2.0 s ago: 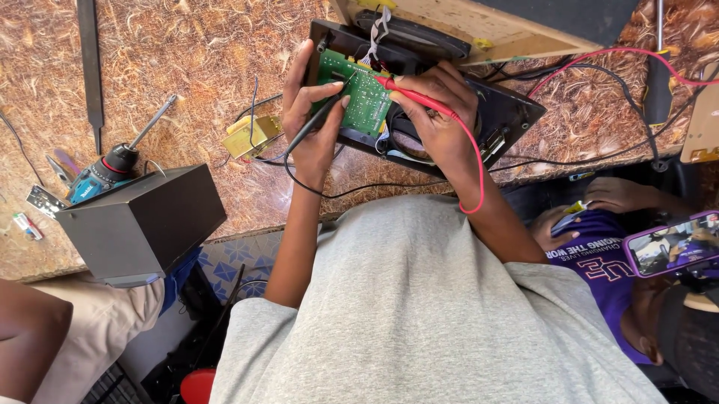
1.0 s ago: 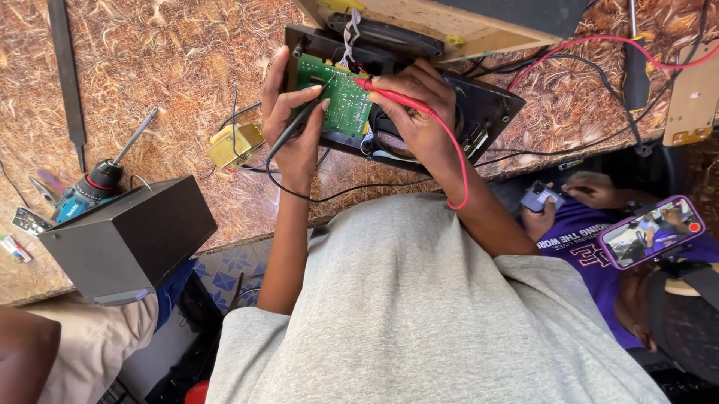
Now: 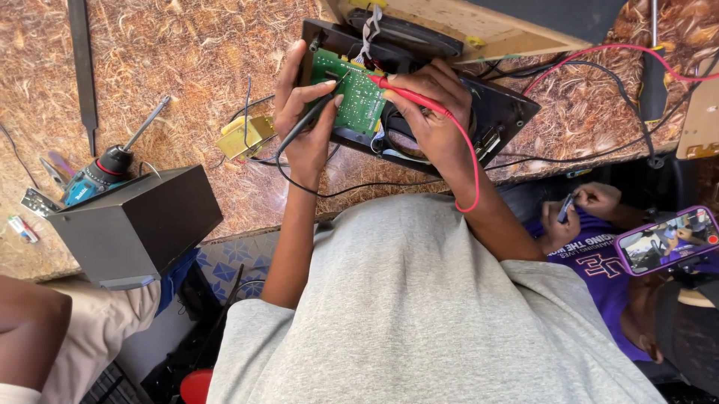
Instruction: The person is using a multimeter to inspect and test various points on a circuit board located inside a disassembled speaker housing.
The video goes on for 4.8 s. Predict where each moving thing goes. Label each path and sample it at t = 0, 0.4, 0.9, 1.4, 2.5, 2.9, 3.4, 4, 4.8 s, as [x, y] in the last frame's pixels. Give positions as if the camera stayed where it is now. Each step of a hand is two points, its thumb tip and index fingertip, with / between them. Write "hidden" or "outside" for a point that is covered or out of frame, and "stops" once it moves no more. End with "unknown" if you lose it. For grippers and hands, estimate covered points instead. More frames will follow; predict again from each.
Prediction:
black multimeter probe: [306, 120] [304, 122] [296, 124] [288, 127] stops
left hand: [339, 93]/[336, 87] [339, 94]/[335, 87] [329, 98]/[323, 95] [321, 102]/[314, 96] stops
right hand: [380, 93]/[388, 78] [380, 92]/[388, 79] [395, 87]/[400, 81] [397, 91]/[401, 84] [392, 95]/[397, 87] [392, 99]/[394, 89] [392, 98]/[393, 90] [391, 98]/[391, 89] [392, 99]/[392, 95]

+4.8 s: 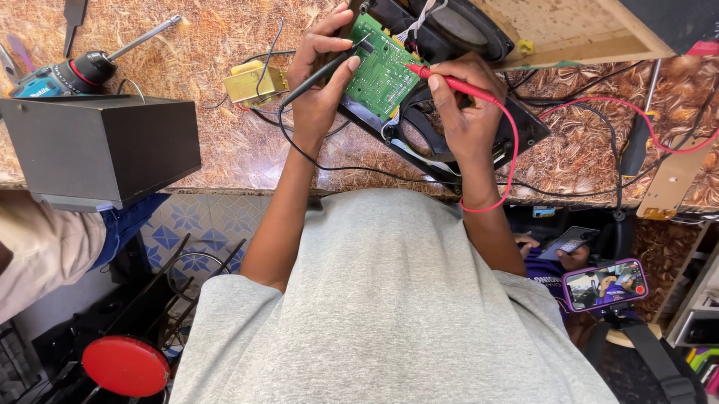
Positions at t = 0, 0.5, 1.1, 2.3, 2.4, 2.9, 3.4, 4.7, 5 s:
black multimeter probe: [317, 77] [314, 77] [295, 77] [348, 122] [348, 120] [347, 120] [346, 120] stops
left hand: [356, 56]/[350, 49] [355, 56]/[348, 50] [329, 56]/[321, 46] [361, 83]/[368, 57] stops
right hand: [432, 75]/[431, 72] [434, 74]/[432, 71] [445, 74]/[445, 70] stops

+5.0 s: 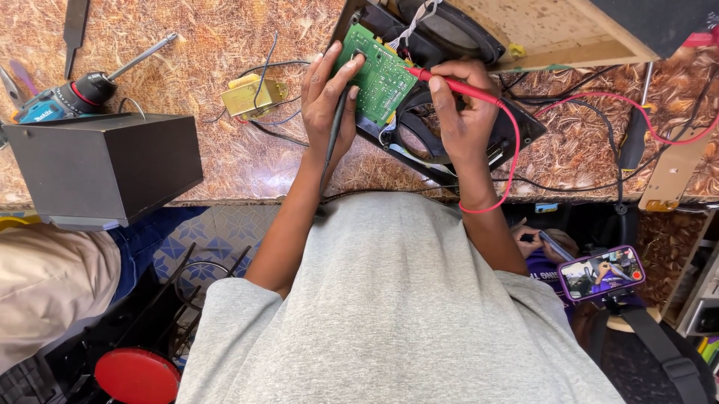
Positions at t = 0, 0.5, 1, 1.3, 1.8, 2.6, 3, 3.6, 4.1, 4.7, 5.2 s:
red multimeter probe: [454, 85] [453, 86] [458, 88] [460, 86] [457, 89] [444, 88] [447, 87] [445, 89] [457, 93] [613, 154] [552, 140]
black multimeter probe: [336, 125] [334, 124] [323, 128] [311, 122] [310, 112] [323, 97] [324, 98] [324, 99] [322, 102] [311, 97] [303, 96]
left hand: [352, 88]/[356, 61] [350, 88]/[354, 62] [341, 95]/[342, 69] [327, 93]/[327, 68] [328, 85]/[327, 62] [343, 69]/[341, 50] [348, 68]/[345, 51] [349, 73]/[345, 55] [347, 73]/[344, 55] [333, 70]/[331, 53] [328, 69]/[327, 52]
right hand: [436, 77]/[435, 72] [436, 79]/[434, 74] [441, 79]/[439, 74] [444, 77]/[444, 73] [438, 80]/[444, 74] [432, 86]/[436, 78] [432, 83]/[437, 77] [430, 82]/[435, 78] [444, 86]/[444, 82] [599, 137]/[592, 121] [544, 138]/[530, 160]

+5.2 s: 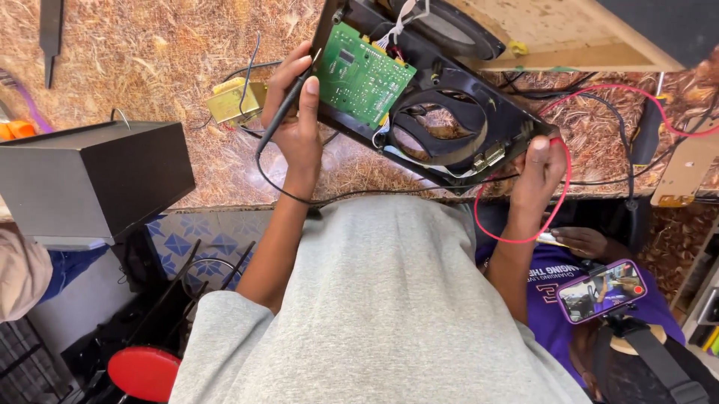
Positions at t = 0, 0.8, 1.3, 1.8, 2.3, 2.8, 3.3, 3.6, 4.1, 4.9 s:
red multimeter probe: [553, 141] hidden hidden hidden [552, 115] [551, 113] [567, 122] [576, 127] [559, 124] [531, 97]
black multimeter probe: [285, 110] [222, 141] [222, 134] [236, 132] [184, 140] [249, 147] [271, 137] [275, 132] [271, 130] [263, 126]
black speaker panel with green circuit board: [418, 105] [405, 126] [406, 127] [411, 122] [422, 120] [417, 116] [434, 121] [437, 121] [414, 108] [401, 110]
small yellow transformer with wires: [236, 101] [236, 101] [236, 101] [236, 101] [236, 101] [284, 103] hidden hidden hidden hidden
left hand: [310, 80]/[309, 62] [248, 102]/[241, 77] [235, 94]/[231, 73] [246, 101]/[242, 84] [183, 99]/[169, 80] [268, 105]/[257, 93] [288, 97]/[298, 87] [292, 91]/[303, 81] [282, 79]/[308, 69] [305, 96]/[291, 74]
right hand: [544, 140]/[531, 162] [555, 111]/[527, 134] [552, 102]/[529, 122] [546, 101]/[524, 108] [527, 98]/[539, 135] [521, 95]/[527, 120] [543, 100]/[545, 127] [552, 103]/[556, 130] [532, 101]/[537, 127] [519, 100]/[528, 93]

